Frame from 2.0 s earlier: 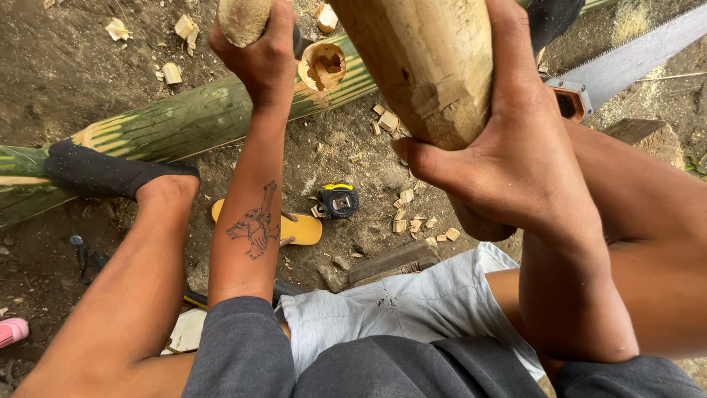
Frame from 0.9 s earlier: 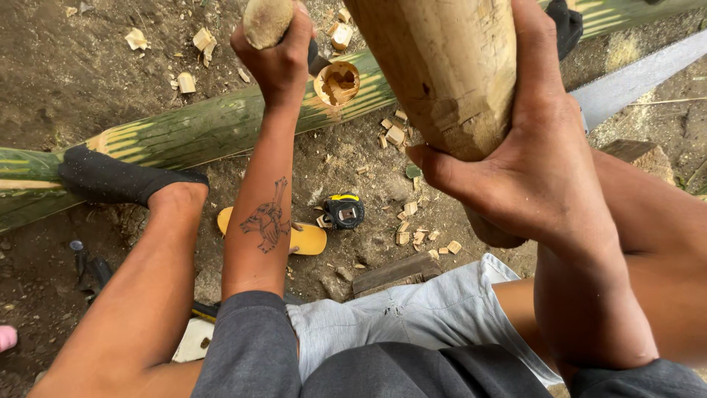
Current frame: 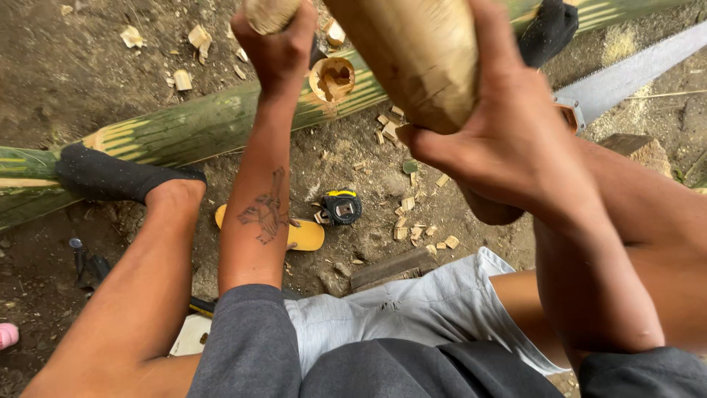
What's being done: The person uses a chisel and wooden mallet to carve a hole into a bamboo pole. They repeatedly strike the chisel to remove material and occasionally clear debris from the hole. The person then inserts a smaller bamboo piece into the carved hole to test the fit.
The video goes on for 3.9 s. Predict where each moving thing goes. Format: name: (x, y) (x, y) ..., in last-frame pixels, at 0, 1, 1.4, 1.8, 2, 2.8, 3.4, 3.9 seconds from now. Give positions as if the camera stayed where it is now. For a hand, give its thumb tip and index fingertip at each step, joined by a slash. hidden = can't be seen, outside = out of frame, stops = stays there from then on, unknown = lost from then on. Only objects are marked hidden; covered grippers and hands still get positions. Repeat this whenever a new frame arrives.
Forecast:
wooden-handled chisel: (283, 22) (272, 29) (267, 28) (260, 33) (268, 36) (294, 33) (298, 16) (307, 16)
wooden log mallet: (425, 66) (406, 80) (414, 79) (422, 85) (423, 87) (440, 85) (413, 54) (413, 48)
left hand: outside/(301, 5) (296, 8)/(299, 11) (284, 2)/(294, 15) (276, 5)/(284, 14) (284, 10)/(288, 17) (316, 18)/(311, 25) (325, 2)/(320, 8) outside/(327, 13)
right hand: (420, 130)/outside (410, 150)/outside (410, 147)/(463, 5) (418, 154)/(474, 14) (417, 159)/(477, 13) (409, 137)/(474, 0) (391, 118)/(420, 6) (397, 123)/(421, 11)

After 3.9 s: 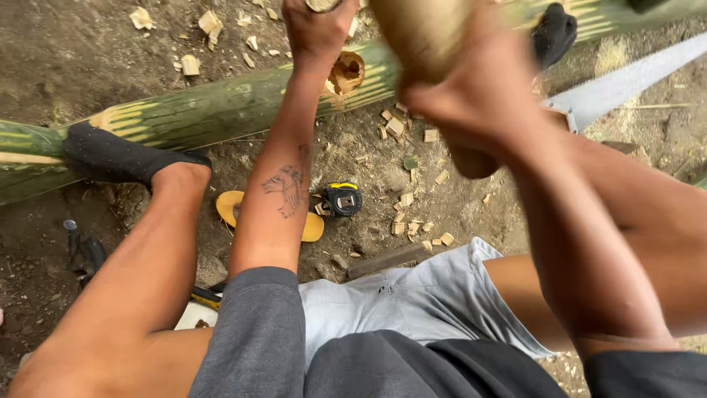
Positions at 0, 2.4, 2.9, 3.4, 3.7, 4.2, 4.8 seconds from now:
wooden-handled chisel: (321, 7) hidden hidden (325, 82) (327, 39) (322, 9) (339, 21)
wooden log mallet: (429, 39) (457, 14) (484, 24) (487, 34) (520, 15) (582, 25) (462, 28)
right hand: (408, 110)/(438, 4) (432, 62)/outside (456, 71)/outside (480, 91)/outside (484, 67)/outside (484, 88)/outside (469, 109)/(486, 30)

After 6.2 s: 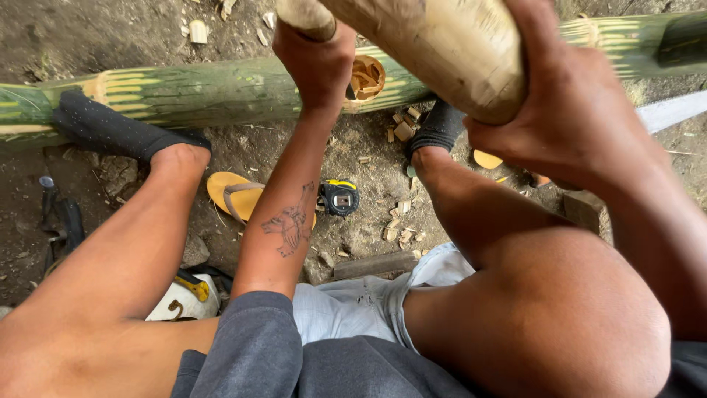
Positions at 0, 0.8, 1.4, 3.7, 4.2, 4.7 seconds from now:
wooden-handled chisel: (312, 22) (319, 24) (331, 24) hidden hidden hidden
wooden log mallet: (453, 50) (497, 53) (430, 49) (574, 56) (508, 45) (515, 41)
left hand: (340, 8)/(330, 6) (342, 7)/(330, 4) (363, 18)/(347, 19) unknown
right hand: (480, 121)/outside (483, 102)/(521, 68) (464, 136)/(474, 26) (531, 104)/(594, 11) (505, 101)/(524, 77) (536, 108)/(550, 48)

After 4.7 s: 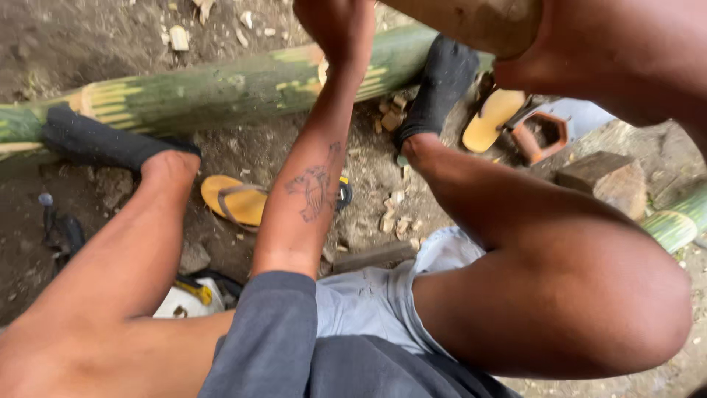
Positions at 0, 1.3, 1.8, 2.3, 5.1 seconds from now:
wooden log mallet: (481, 22) (517, 85) (487, 73) (461, 62) (549, 102)
right hand: (508, 86)/(515, 27) (485, 140)/(520, 5) unknown

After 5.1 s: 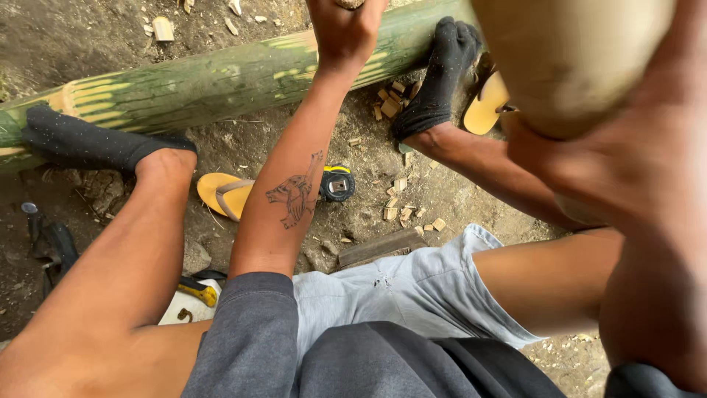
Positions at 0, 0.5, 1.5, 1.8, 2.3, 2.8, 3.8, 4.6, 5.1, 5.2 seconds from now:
wooden-handled chisel: hidden outside (331, 22) (353, 23) (353, 12) outside (328, 26) outside stops
wooden log mallet: (574, 66) (584, 55) (477, 76) (470, 68) (497, 77) (656, 89) (528, 110) (421, 78) (492, 68) (520, 69)
right hand: (497, 132)/(573, 9) (476, 142)/(524, 21) (455, 155)/(502, 66) (446, 152)/(488, 65) (466, 157)/(521, 57) (507, 169)/(593, 52) (477, 193)/(553, 105) (413, 154)/(437, 120) (452, 151)/(491, 99) (472, 151)/(511, 86)

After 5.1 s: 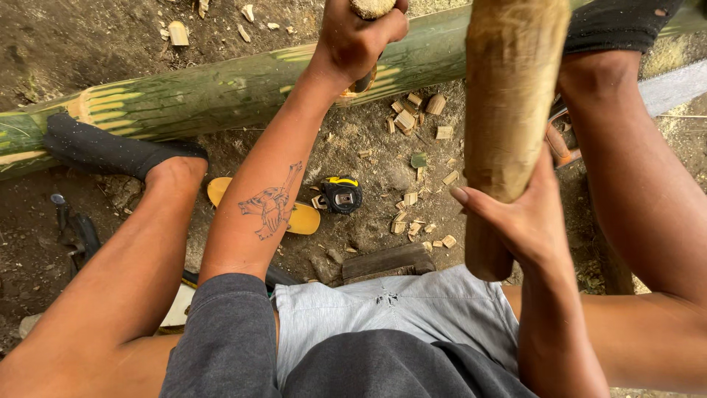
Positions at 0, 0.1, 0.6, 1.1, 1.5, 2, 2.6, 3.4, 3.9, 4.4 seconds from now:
wooden-handled chisel: (370, 17) (371, 20) (396, 19) (412, 24) (419, 49) (362, 106) (289, 42) hidden hidden hidden
wooden log mallet: (508, 105) (536, 115) (593, 123) (680, 161) (690, 166) (492, 96) (437, 102) (357, 90) (340, 104) (332, 102)
left hand: (402, 16)/(400, 17) (404, 11)/(402, 11) (415, 28)/(408, 24) (424, 43)/outside (429, 71)/(433, 27) (369, 87)/(366, 80) outside/(258, 3) (320, 42)/(308, 42) (329, 47)/(333, 59) (350, 43)/(348, 54)
right hand: (456, 191)/(505, 136) (474, 200)/(526, 130) (502, 214)/(563, 132) (539, 217)/(602, 123) (522, 243)/(598, 138) (469, 190)/(518, 125) (429, 191)/(459, 141) (438, 182)/(449, 67) (422, 201)/(399, 83) (407, 218)/(406, 86)

